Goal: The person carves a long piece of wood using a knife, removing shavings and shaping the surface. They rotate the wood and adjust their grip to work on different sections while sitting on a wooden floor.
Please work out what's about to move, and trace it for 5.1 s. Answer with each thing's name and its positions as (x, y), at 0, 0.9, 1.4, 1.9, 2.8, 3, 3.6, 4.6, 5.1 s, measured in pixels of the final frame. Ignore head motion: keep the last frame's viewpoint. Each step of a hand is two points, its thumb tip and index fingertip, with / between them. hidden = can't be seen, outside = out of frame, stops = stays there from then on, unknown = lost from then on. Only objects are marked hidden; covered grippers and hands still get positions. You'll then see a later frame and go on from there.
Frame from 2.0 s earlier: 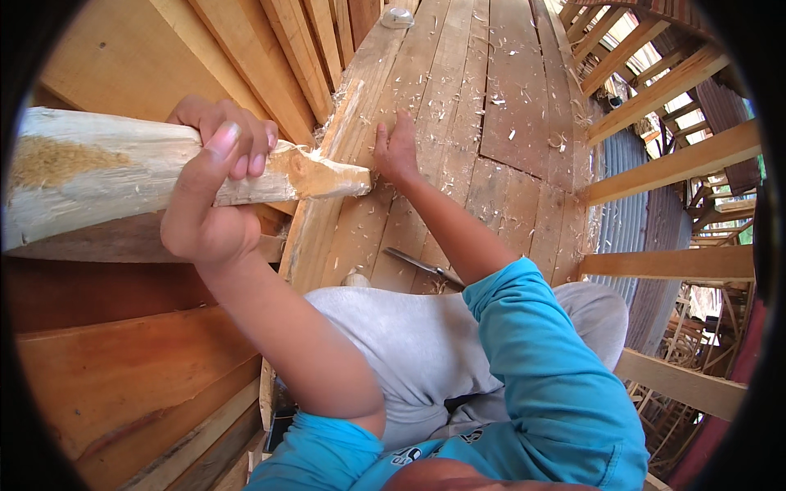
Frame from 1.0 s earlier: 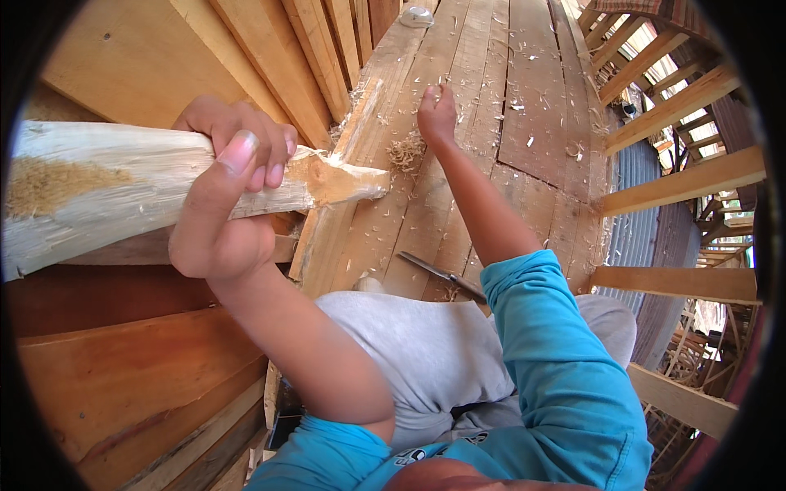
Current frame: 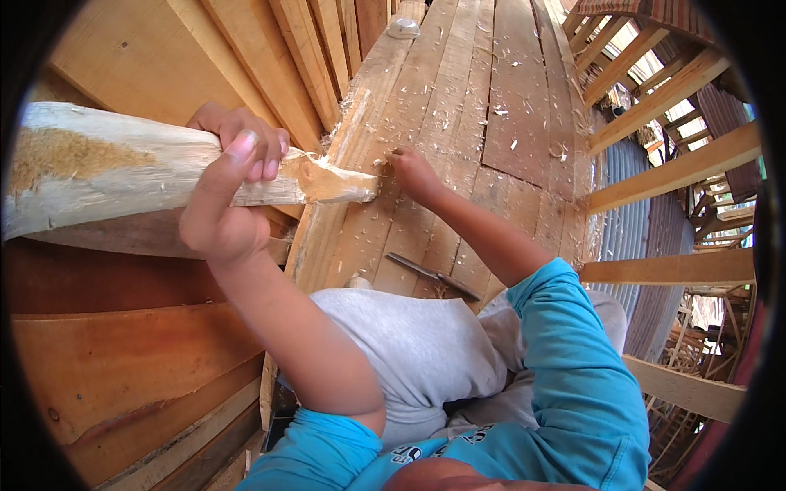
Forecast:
long pale piece of wood: (178, 167) (191, 162) (172, 171) (158, 170) (358, 125) (395, 114) (392, 111) (418, 104) (452, 124)
carving knife: (432, 275) (432, 275) (432, 275) (446, 269) (539, 210) (521, 195) (537, 201) (551, 187) (538, 198)
left hand: (244, 145)/(232, 154) (241, 150)/(228, 162) (238, 152)/(229, 162) (238, 139)/(228, 151) (459, 140)/(439, 145) (487, 145)/(462, 145) (465, 81)/(432, 100) (494, 95)/(459, 118) (511, 105)/(481, 133)
right hand: (395, 166)/(390, 161) (323, 133)/(327, 125) (384, 154)/(387, 153) (442, 264)/(444, 260) (471, 186)/(460, 181) (460, 188)/(454, 191) (465, 180)/(458, 214) (470, 174)/(461, 196) (472, 179)/(458, 210)

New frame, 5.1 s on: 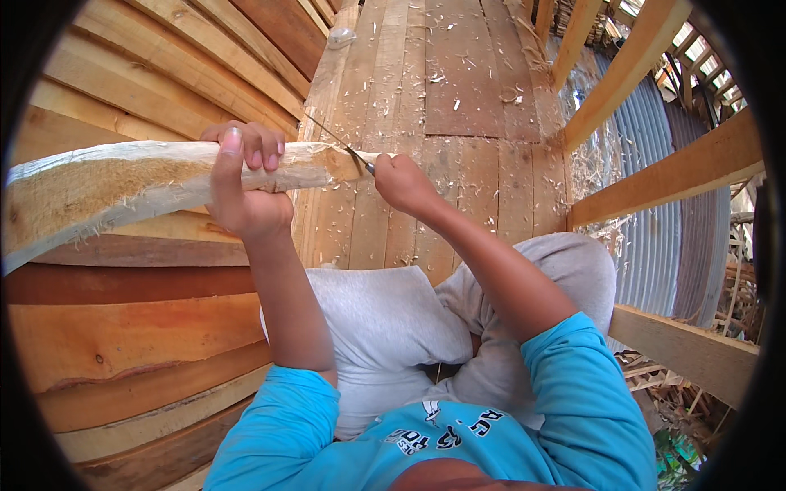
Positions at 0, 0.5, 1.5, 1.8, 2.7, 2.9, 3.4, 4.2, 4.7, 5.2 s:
long pale piece of wood: (194, 173) (206, 180) (203, 183) (182, 174) (178, 205) (187, 217) (195, 160) (198, 165) (207, 171) (204, 182)
carving knife: (359, 158) (362, 151) (371, 150) (364, 156) (408, 178) (374, 178) (391, 189) (352, 189) (358, 190) (345, 191)
left hand: (228, 137)/(237, 155) (245, 152)/(252, 159) (238, 146)/(243, 157) (219, 139)/(226, 148) (213, 215)/(221, 202) (224, 228)/(230, 206) (229, 153)/(219, 116) (234, 145)/(218, 145) (243, 159)/(223, 154) (240, 170)/(222, 159)
right hand: (379, 156)/(385, 186) (383, 160)/(388, 179) (376, 159)/(375, 189) (384, 157)/(389, 175) (403, 175)/(405, 188) (404, 180)/(405, 189) (401, 189)/(409, 199) (379, 172)/(385, 187) stops

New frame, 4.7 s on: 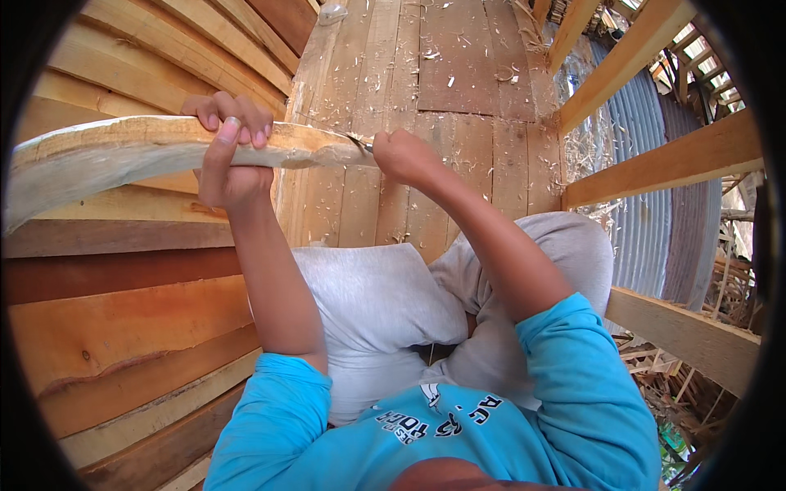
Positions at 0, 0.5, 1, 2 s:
long pale piece of wood: (190, 142) (187, 155) (187, 149) (171, 155)
carving knife: (364, 146) (358, 146) (360, 141) (346, 140)
left hand: (229, 128)/(208, 124) (226, 140)/(207, 130) (239, 147)/(216, 135) (232, 153)/(215, 134)

